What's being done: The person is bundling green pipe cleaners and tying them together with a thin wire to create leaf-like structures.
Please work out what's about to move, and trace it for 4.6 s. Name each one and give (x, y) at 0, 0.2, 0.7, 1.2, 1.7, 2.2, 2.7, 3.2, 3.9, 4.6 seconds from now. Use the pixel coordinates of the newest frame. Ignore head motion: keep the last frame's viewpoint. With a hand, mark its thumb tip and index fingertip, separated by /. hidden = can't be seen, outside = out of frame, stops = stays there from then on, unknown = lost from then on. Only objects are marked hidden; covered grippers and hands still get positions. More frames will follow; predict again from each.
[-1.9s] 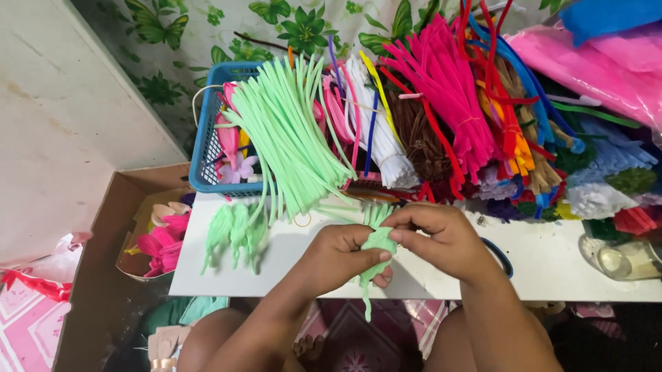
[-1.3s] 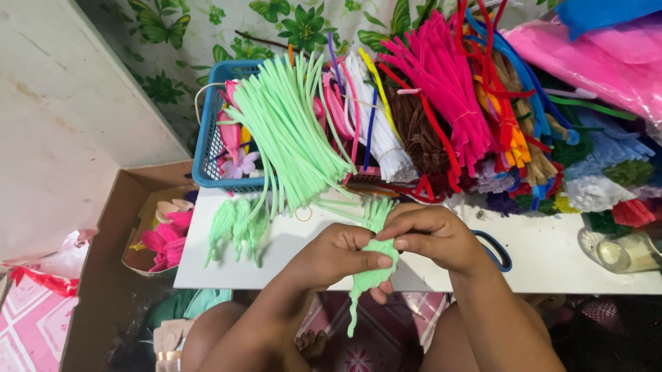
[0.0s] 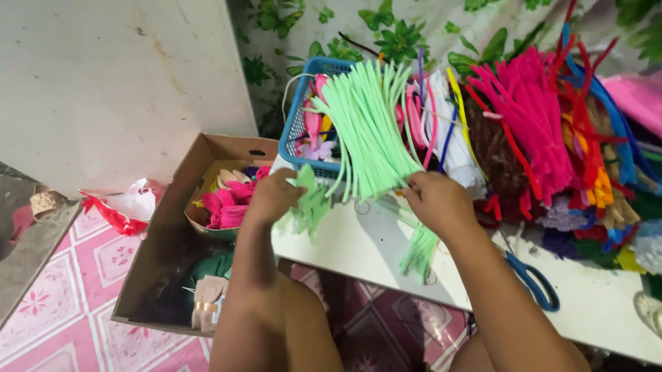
green pipe cleaner bunch with long stem: (401, 210) (409, 208) (464, 240) (469, 237) (475, 206) (420, 180) (425, 190) (402, 195) (403, 234) (396, 204)
left hand: (302, 194)/(297, 180) (309, 191)/(302, 180) (428, 236)/(440, 226) (392, 202)/(397, 200) (364, 190)/(370, 181) (431, 229)/(432, 230) (438, 238)/(434, 240) (441, 239)/(432, 237) (382, 210)/(385, 200) (378, 180)/(383, 178)
right hand: (408, 193)/(412, 186) (419, 200)/(422, 197) (492, 259)/(489, 251) (557, 281)/(550, 272) (583, 259)/(582, 242) (445, 236)/(445, 233) (440, 240)/(440, 239) (443, 249)/(437, 261) (439, 273)/(441, 284) (411, 232)/(411, 226)

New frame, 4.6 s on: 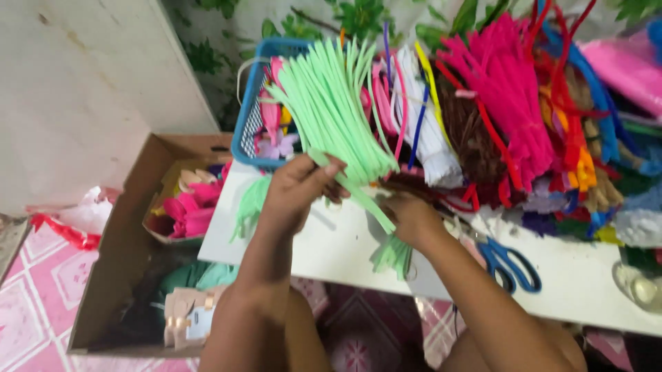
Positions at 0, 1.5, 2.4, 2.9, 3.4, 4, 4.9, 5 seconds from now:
green pipe cleaner bunch with long stem: (357, 193) (375, 218) (380, 221) (392, 220) (408, 254) (414, 233) stops
left hand: (333, 169)/(339, 165) (359, 191)/(363, 187) (370, 205)/(371, 202) (388, 207)/(389, 203) (403, 258)/(395, 263) (406, 232)/(406, 238) (422, 216)/(419, 218) (414, 216)/(410, 216)
right hand: (381, 212)/(381, 204) (409, 255)/(408, 254) (422, 234)/(418, 221) (398, 235)/(391, 237) (418, 267)/(424, 268) (421, 242)/(426, 248) (401, 246)/(416, 269) (403, 247)/(399, 270)

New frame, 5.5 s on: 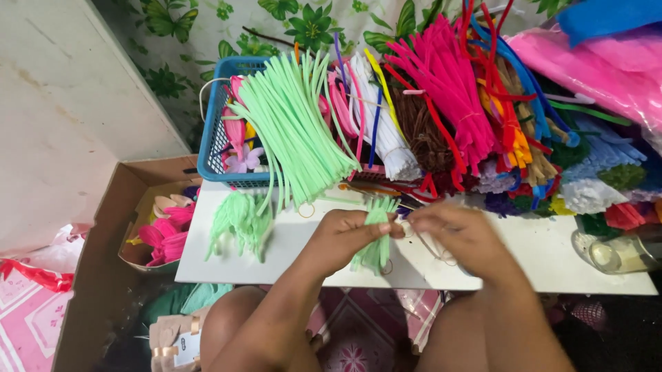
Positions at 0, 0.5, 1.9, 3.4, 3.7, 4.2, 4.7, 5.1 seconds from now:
green pipe cleaner bunch with long stem: (381, 227) (373, 221) (349, 199) (352, 201) (378, 222) (384, 234) (399, 239) (420, 271)
left hand: (389, 223)/(393, 229) (380, 228)/(368, 242) (348, 210)/(357, 207) (340, 207)/(351, 193) (372, 229)/(365, 230) (380, 236)/(365, 243) (389, 248)/(376, 256) (406, 281)/(385, 287)
right hand: (426, 229)/(413, 222) (383, 214)/(379, 206) (365, 221)/(365, 210) (535, 210)/(526, 207) (411, 197)/(401, 192) (388, 215)/(380, 199) (480, 160)/(480, 152) (429, 287)/(414, 248)

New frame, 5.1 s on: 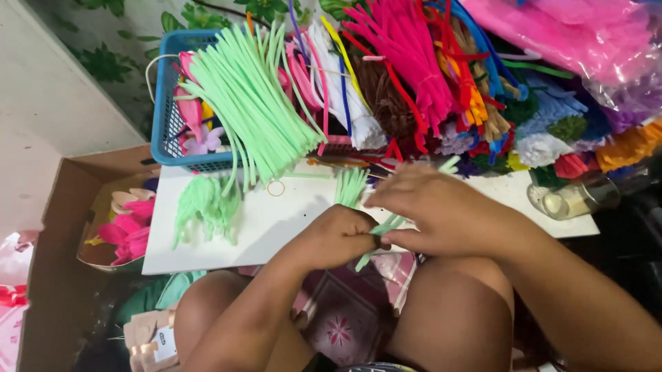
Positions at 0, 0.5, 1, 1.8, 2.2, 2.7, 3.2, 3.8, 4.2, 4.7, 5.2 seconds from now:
green pipe cleaner bunch with long stem: (381, 230) (371, 252) (366, 256) (365, 257) (373, 240) (374, 235) (345, 194) (293, 160) (333, 178) (337, 186) (338, 183)
thin wooden skewer: hidden hidden hidden hidden hidden hidden hidden hidden (416, 196) (311, 184) (316, 181)
left hand: (370, 243)/(351, 251) (369, 262)/(359, 274) (367, 244)/(370, 248) (369, 247)/(373, 251) (376, 235)/(371, 245) (373, 233)/(366, 241) (343, 209)/(342, 208) (282, 166)/(283, 164) (328, 185)/(328, 181) (333, 190)/(330, 191) (333, 185)/(329, 181)
right hand: (390, 242)/(372, 208) (387, 245)/(390, 246) (387, 244)/(395, 238) (395, 241)/(391, 240) (388, 235)/(399, 239) (394, 230)/(378, 221) (358, 198)/(357, 199) (431, 187)/(428, 182) (442, 215)/(437, 206) (378, 188)/(374, 179) (395, 189)/(390, 181)

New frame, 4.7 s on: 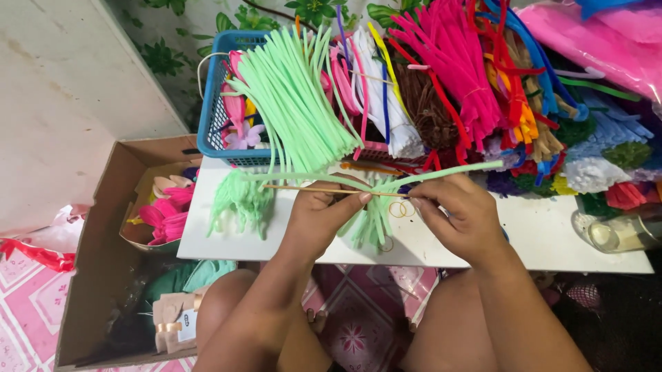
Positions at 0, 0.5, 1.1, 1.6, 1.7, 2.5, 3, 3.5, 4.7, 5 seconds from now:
green pipe cleaner bunch with long stem: (372, 196) (375, 193) (376, 194) (377, 200) (377, 200) (385, 213) (378, 203) (382, 204) (377, 205) (378, 197)
thin wooden skewer: (346, 191) (353, 190) (366, 185) (364, 190) (367, 188) (389, 209) (372, 190) (369, 191) (365, 191) (362, 181)
left hand: (369, 200)/(365, 200) (369, 194)/(366, 190) (366, 186)/(365, 191) (368, 195)/(367, 198) (369, 192)/(362, 193) (377, 205)/(371, 205) (372, 192)/(364, 196) (372, 192)/(366, 197) (367, 194)/(359, 197) (363, 185)/(361, 190)
right hand: (415, 203)/(413, 193) (438, 209)/(432, 199) (388, 204)/(385, 192) (402, 213)/(399, 205) (391, 219)/(383, 212) (401, 194)/(399, 190) (395, 200)/(392, 195) (396, 214)/(397, 216) (417, 186)/(420, 189) (397, 211)/(396, 220)

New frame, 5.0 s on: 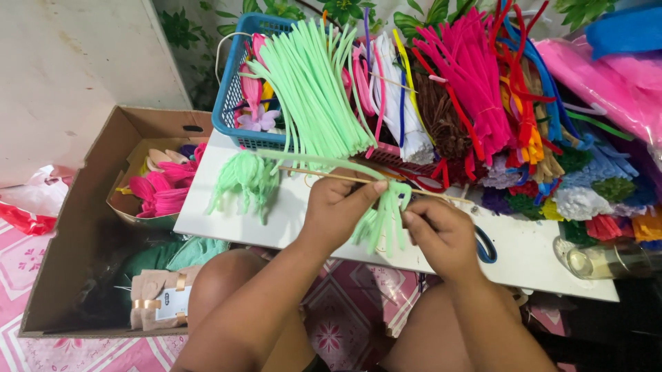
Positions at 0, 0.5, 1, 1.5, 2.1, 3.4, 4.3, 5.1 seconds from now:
green pipe cleaner bunch with long stem: (390, 202) (393, 196) (403, 202) (391, 202) (389, 208) (398, 218) (414, 261) (422, 251)
thin wooden skewer: (379, 184) (373, 185) (384, 192) (390, 179) (378, 188) (390, 206) (388, 254) (403, 236)
left hand: (379, 188)/(377, 192) (379, 192)/(380, 190) (390, 203)/(390, 205) (389, 195)/(392, 180) (378, 200)/(376, 198) (380, 230)/(389, 219) (391, 229)/(389, 228) (388, 224)/(392, 228)
right hand: (406, 218)/(403, 226) (408, 203)/(402, 211) (411, 203)/(405, 182) (398, 203)/(388, 195) (402, 200)/(395, 197) (411, 215)/(408, 211) (423, 251)/(415, 248) (433, 237)/(425, 241)

